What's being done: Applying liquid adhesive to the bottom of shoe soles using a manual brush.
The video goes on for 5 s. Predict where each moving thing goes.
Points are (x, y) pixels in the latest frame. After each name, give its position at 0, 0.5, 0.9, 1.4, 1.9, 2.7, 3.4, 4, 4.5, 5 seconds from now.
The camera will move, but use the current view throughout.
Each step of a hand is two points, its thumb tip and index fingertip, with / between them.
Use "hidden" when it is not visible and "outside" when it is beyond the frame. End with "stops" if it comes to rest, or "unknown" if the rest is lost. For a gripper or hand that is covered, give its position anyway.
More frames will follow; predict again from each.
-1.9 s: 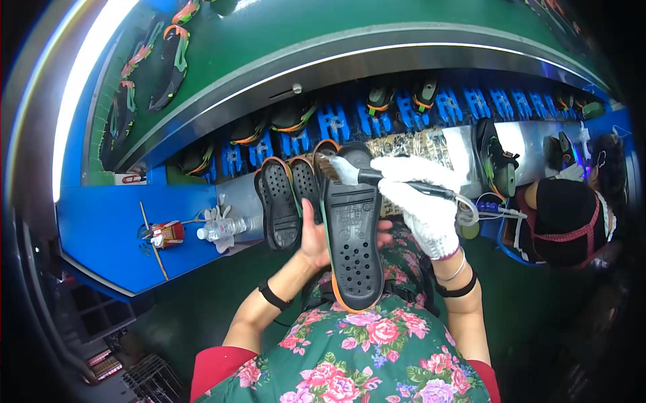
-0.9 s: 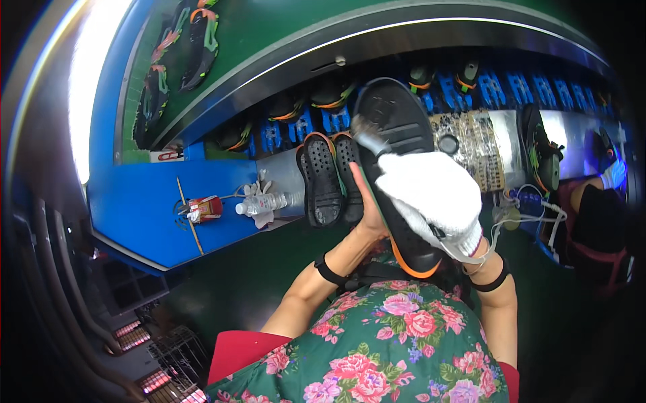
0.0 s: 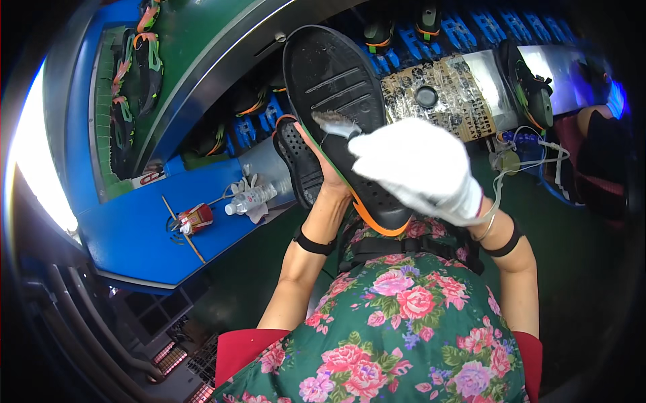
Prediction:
glue brush with feed tube: (355, 134) (350, 177) (360, 166) (359, 175) (368, 174) (376, 180) (382, 194) (379, 178) (369, 215) (368, 184)
black sole with orange and green trim: (345, 129) (322, 120) (312, 114) (303, 105) (305, 99) (316, 94) (313, 91) (347, 101) (378, 112) (402, 131)
left hand: (294, 132)/(361, 107) (269, 126)/(363, 106) (250, 131)/(345, 98) (233, 141)/(332, 91) (232, 136)/(337, 73) (235, 123)/(338, 70) (236, 121)/(348, 66) (257, 90)/(368, 52) (289, 78)/(394, 70) (378, 79)/(405, 107)
right hand: (383, 175)/(362, 158) (377, 204)/(361, 196) (381, 201)/(369, 189) (383, 205)/(372, 197) (391, 201)/(384, 189) (390, 213)/(383, 207) (399, 205)/(401, 198) (397, 205)/(386, 197) (400, 234)/(386, 230) (393, 214)/(380, 210)

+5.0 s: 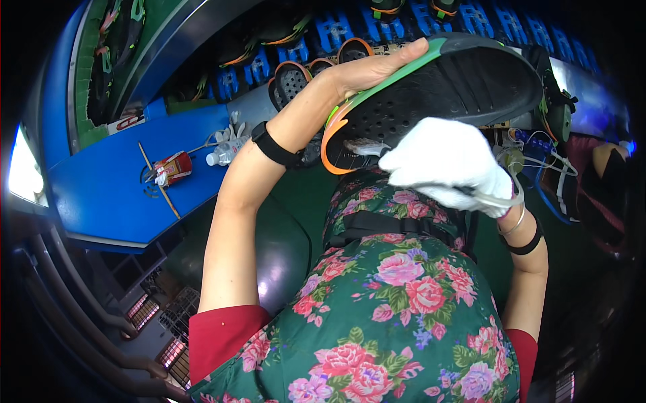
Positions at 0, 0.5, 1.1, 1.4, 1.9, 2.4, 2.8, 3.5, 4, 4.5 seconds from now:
glue brush with feed tube: (387, 152) (435, 120) (440, 117) (454, 103) (416, 60) (444, 58) (427, 71) (408, 107) (403, 150) (394, 150)
black sole with orange and green trim: (429, 101) (399, 85) (401, 101) (409, 76) (421, 81) (399, 59) (386, 41) (371, 21) (358, 28) (388, 34)
left hand: (418, 37)/(434, 76) (375, 40)/(427, 63) (341, 83)/(383, 83) (336, 117)/(410, 80) (360, 103)/(431, 97) (341, 77)/(419, 72) (338, 54)/(422, 44) (321, 33)/(421, 14) (296, 41)/(400, 7) (309, 35)/(423, 25)
right hand: (410, 192)/(397, 185) (458, 136)/(459, 122) (449, 154)/(449, 140) (463, 144)/(468, 135) (431, 141)/(423, 99) (459, 112)/(458, 96) (441, 126)/(437, 109) (414, 156)/(410, 146) (419, 178)/(421, 172) (405, 186)/(396, 177)

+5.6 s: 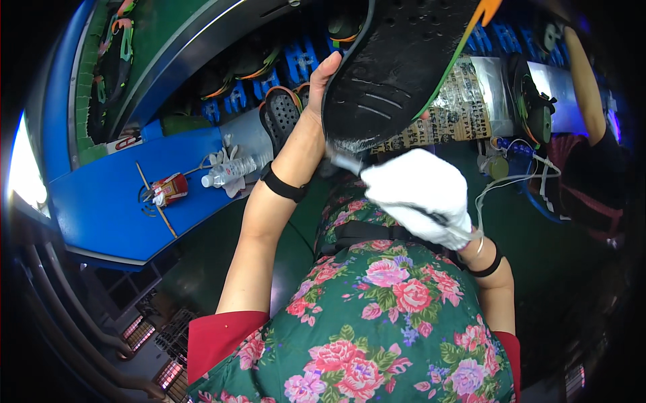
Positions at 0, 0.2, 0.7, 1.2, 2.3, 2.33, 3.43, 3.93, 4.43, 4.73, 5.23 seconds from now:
glue brush with feed tube: (363, 170) (388, 149) (393, 84) (399, 129) (462, 118) (462, 115) (383, 105) (374, 59) (342, 115) (343, 132) (367, 120)
black sole with orange and green trim: (396, 60) (396, 56) (367, 96) (151, 40) hidden hidden hidden hidden hidden hidden hidden
black sole with orange and green trim: hidden hidden hidden hidden hidden hidden (366, 145) (376, 125) (359, 117) (348, 111) (341, 110)
left hand: (328, 45)/(402, 52) (324, 47)/(400, 51) (313, 105)/(379, 102) (124, 73)/(157, 23) outside outside (307, 125)/(397, 135) (307, 120)/(385, 94) (298, 119)/(356, 87) (299, 112)/(368, 88) (294, 111)/(371, 98)
right hand: (382, 203)/(373, 194) (401, 171)/(400, 161) (408, 124)/(396, 110) (410, 137)/(408, 121) (466, 127)/(465, 112) (469, 125)/(468, 109) (397, 128)/(394, 104) (391, 134)/(370, 102) (382, 155)/(364, 121) (376, 166)/(359, 142) (380, 170)/(364, 152)

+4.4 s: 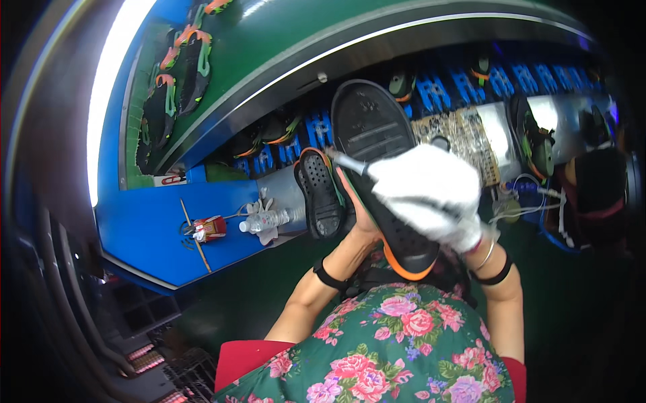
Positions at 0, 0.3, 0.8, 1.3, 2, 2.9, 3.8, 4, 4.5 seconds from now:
glue brush with feed tube: (368, 170) (370, 182) (388, 173) (377, 212) (389, 213) (391, 214) (394, 215) (399, 213) (397, 218)
black sole with orange and green trim: (382, 173) (372, 168) (367, 167) (360, 161) (349, 149) (343, 137) (347, 127) stops
left hand: (331, 176)/(379, 148) (331, 169)/(388, 148) (327, 169)/(391, 156) (313, 160)/(399, 164) (291, 153)/(379, 146) (336, 150)/(379, 145) (323, 136)/(380, 138) (327, 134)/(380, 134) (320, 140)/(384, 139)
right hand: (401, 201)/(385, 173) (396, 209)/(382, 189) (399, 212)/(386, 197) (395, 233)/(383, 219) (403, 240)/(397, 226) (407, 241)/(402, 229) (404, 242)/(401, 230) (410, 238)/(407, 226) (410, 238)/(409, 228)

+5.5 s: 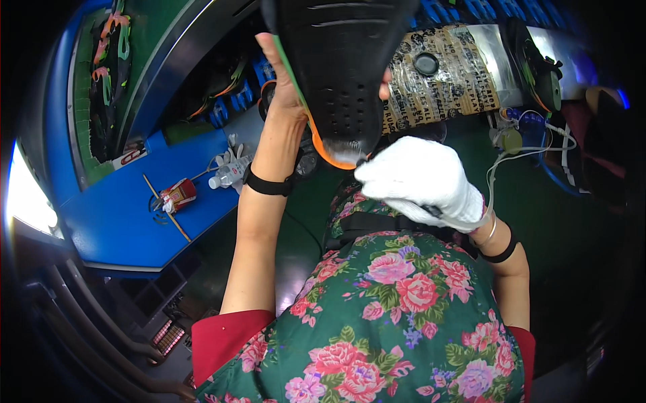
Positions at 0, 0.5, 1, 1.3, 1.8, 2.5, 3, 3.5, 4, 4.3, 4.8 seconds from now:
glue brush with feed tube: (362, 162) (359, 187) (373, 186) (404, 95) (402, 113) (392, 42) (360, 88) (359, 64) (334, 113) (341, 113) (358, 131)
black sole with orange and green trim: (340, 60) (388, 83) (377, 93) (380, 106) (374, 88) (394, 98) (369, 83) (338, 61) (307, 36) (301, 34) (299, 42)
left hand: (229, 48)/(372, 17) (329, 46)/(386, 62) (331, 39)/(400, 74) (358, 86)/(390, 88) (301, 95)/(358, 84) (342, 115)/(410, 98) (327, 105)/(389, 88) (297, 75)/(364, 48) (265, 58)/(353, 9) (269, 57)/(339, 5) (256, 68)/(359, 17)
right hand: (385, 186)/(371, 183) (389, 205)/(375, 203) (397, 197)/(390, 192) (423, 119)/(415, 103) (420, 153)/(413, 140) (430, 122)/(407, 98) (402, 136)/(379, 107) (382, 119)/(364, 101) (362, 149)/(343, 138) (359, 158)/(339, 150) (382, 161)/(379, 148)

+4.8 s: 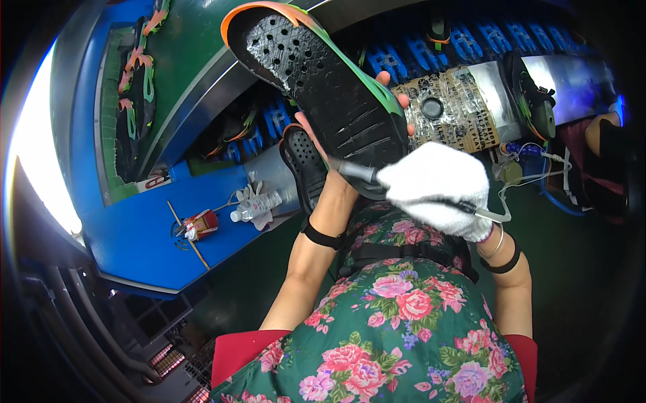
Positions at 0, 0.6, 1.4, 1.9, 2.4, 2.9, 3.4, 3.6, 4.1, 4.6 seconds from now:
glue brush with feed tube: (378, 176) (373, 158) (386, 192) (385, 176) (382, 199) (382, 193) (444, 59) (398, 143) (368, 212) (428, 180)
black sole with orange and green trim: (328, 96) (350, 84) (343, 99) (359, 104) (403, 105) (385, 103) (397, 130) (383, 119) (370, 88) (236, 122)
left hand: (291, 116)/(378, 74) (311, 102)/(402, 77) (291, 111)/(383, 74) (300, 99)/(393, 83) (327, 91)/(381, 92) (330, 94)/(394, 94) (361, 120)/(415, 125) (339, 113)/(385, 104) (302, 90)/(363, 77) (191, 177)/(263, 80)
right hand: (396, 201)/(394, 191) (395, 186)/(391, 176) (408, 213)/(403, 208) (408, 205)/(391, 197) (396, 230)/(383, 223) (397, 207)/(394, 202) (457, 97)/(442, 78) (412, 183)/(393, 173) (391, 229)/(388, 222) (439, 196)/(442, 188)

